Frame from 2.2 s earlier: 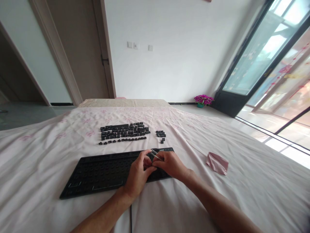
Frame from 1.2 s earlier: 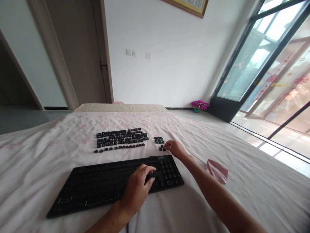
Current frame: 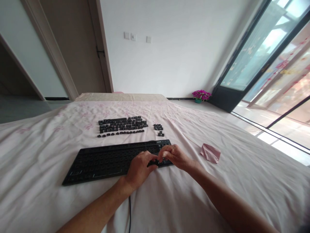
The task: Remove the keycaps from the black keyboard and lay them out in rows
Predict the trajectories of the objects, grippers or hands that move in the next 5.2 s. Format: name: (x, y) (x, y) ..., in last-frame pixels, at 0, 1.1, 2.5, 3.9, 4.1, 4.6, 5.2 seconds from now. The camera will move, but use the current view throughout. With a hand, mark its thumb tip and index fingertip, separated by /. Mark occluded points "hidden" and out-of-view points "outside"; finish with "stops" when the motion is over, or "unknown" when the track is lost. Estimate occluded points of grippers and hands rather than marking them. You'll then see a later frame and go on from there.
thin metal keycap puller: (164, 155) hidden hidden (174, 138) (173, 139) (176, 140) (176, 137)
left hand: (156, 168)/(158, 161) (158, 164)/(156, 164) (162, 158)/(160, 159) (150, 147)/(154, 145) (150, 148)/(155, 147) stops
right hand: (161, 154)/(159, 161) (156, 163)/(154, 166) (166, 150)/(160, 158) (171, 138)/(170, 138) (172, 139)/(170, 139) (178, 142)/(173, 139) (174, 136)/(172, 137)

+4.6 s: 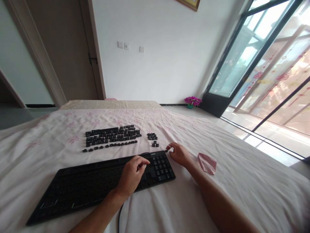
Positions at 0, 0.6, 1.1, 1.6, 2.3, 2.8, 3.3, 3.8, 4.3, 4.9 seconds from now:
black keyboard: (106, 182) (106, 182) (106, 182) (106, 182) (106, 182) (106, 182) (111, 182) (98, 185) (95, 186) (95, 186)
thin metal keycap puller: (170, 150) (170, 147) (170, 149) hidden hidden hidden (171, 159) (168, 161) (154, 145) (149, 155)
black keycap: (166, 151) (167, 150) (166, 150) (165, 148) (159, 145) stops
left hand: (144, 165)/(149, 165) (144, 164)/(150, 164) (145, 165)/(150, 165) (145, 165)/(150, 165) (145, 165)/(150, 166) (140, 160)/(145, 159) (104, 158)/(105, 159) (95, 161)/(97, 162) (139, 154)/(142, 153) (144, 164)/(145, 162)
right hand: (173, 153)/(167, 150) (168, 147)/(166, 148) (168, 150)/(166, 149) (168, 149)/(166, 147) (162, 145)/(159, 143) (162, 146)/(160, 142) (167, 154)/(169, 162) (162, 146)/(160, 155) (147, 146)/(144, 154) (144, 154)/(143, 163)

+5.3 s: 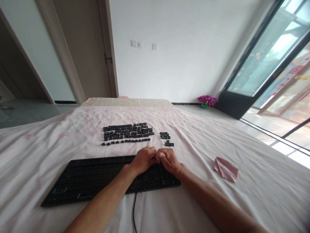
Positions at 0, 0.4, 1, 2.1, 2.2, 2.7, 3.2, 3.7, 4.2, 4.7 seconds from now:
thin metal keycap puller: (164, 152) (163, 149) (163, 146) (181, 135) hidden hidden hidden (170, 149) (166, 152) (171, 150)
black keycap: hidden hidden (159, 144) (175, 137) (177, 136) (176, 133) stops
left hand: (161, 159)/(157, 161) (161, 160)/(159, 161) (156, 151)/(156, 143) (154, 150)/(154, 143) (154, 150)/(155, 143) (154, 151)/(157, 148) (154, 151)/(158, 149) (158, 155)/(161, 156) (160, 161)/(162, 159) (164, 159)/(162, 159)
right hand: (159, 152)/(159, 163) (164, 150)/(160, 161) (162, 142)/(158, 145) (177, 137)/(176, 136) (178, 136)/(178, 135) (177, 133)/(176, 132) (179, 125)/(177, 131) (168, 143)/(162, 145) (161, 152)/(160, 157) (164, 148)/(163, 160)

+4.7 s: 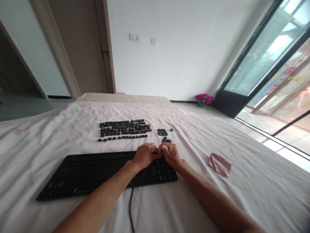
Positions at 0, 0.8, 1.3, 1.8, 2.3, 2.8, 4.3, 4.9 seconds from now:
black keyboard: (111, 173) (111, 173) (110, 172) (110, 172) (110, 172) (110, 172) (99, 180) (99, 177)
thin metal keycap puller: (168, 146) (177, 143) (169, 143) (164, 141) hidden hidden hidden (163, 144)
black keycap: hidden hidden (162, 144) (159, 143) (175, 129) stops
left hand: (161, 155)/(159, 155) (161, 156)/(159, 153) (159, 152)/(160, 145) (157, 148)/(155, 136) (155, 149)/(157, 140) (155, 148)/(158, 141) (128, 155)/(128, 154) (151, 146)/(154, 146)
right hand: (161, 144)/(160, 156) (171, 143)/(163, 153) (167, 141)/(162, 146) (161, 142)/(160, 142) (178, 129)/(176, 129) (177, 130)/(176, 128) (166, 154)/(167, 161) (165, 138)/(165, 141)

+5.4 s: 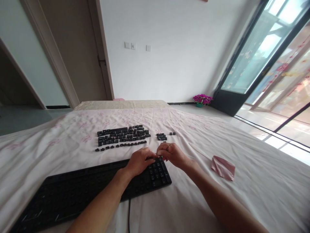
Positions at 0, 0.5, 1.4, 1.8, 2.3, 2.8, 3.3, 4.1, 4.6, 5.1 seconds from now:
thin metal keycap puller: (160, 155) (161, 152) (162, 148) (158, 146) hidden hidden hidden (164, 155) (164, 154) hidden
black keycap: hidden hidden (157, 147) (152, 149) (178, 134) stops
left hand: (155, 160)/(158, 158) (159, 159)/(157, 160) (157, 155)/(155, 147) (154, 150)/(150, 144) (153, 153)/(153, 147) (153, 153)/(155, 151) (153, 153)/(155, 151) (156, 158)/(160, 157) (161, 160)/(158, 161) (161, 160)/(159, 163)
right hand: (158, 152)/(158, 156) (161, 147)/(159, 156) (164, 145)/(157, 146) (154, 148)/(153, 149) (181, 134)/(179, 133) (179, 133)/(176, 133) (180, 133)/(177, 131) (162, 150)/(160, 154) (160, 155)/(158, 160) (161, 152)/(156, 161)

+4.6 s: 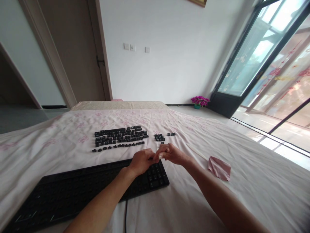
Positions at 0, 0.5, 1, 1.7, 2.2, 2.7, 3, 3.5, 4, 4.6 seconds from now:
black keyboard: (94, 190) (95, 189) (94, 188) (89, 191) (91, 188) (102, 181) stops
thin metal keycap puller: (161, 155) hidden hidden (169, 148) (169, 151) (163, 151) (162, 147) (173, 141) hidden hidden
black keycap: hidden hidden hidden hidden hidden (156, 152) (157, 148) (167, 142) (177, 134) (177, 134)
left hand: (158, 160)/(156, 162) (159, 160)/(156, 163) (158, 160)/(156, 162) (158, 161)/(159, 161) (160, 157)/(159, 161) (157, 158)/(159, 151) (156, 155)/(155, 142) (156, 156)/(156, 146) (156, 156)/(159, 150) (156, 155)/(159, 151)
right hand: (158, 155)/(155, 160) (158, 152)/(153, 161) (159, 148)/(158, 162) (161, 149)/(161, 162) (161, 152)/(161, 163) (162, 149)/(159, 156) (159, 147)/(158, 150) (169, 142)/(168, 142) (179, 134)/(178, 133) (178, 131)/(177, 130)

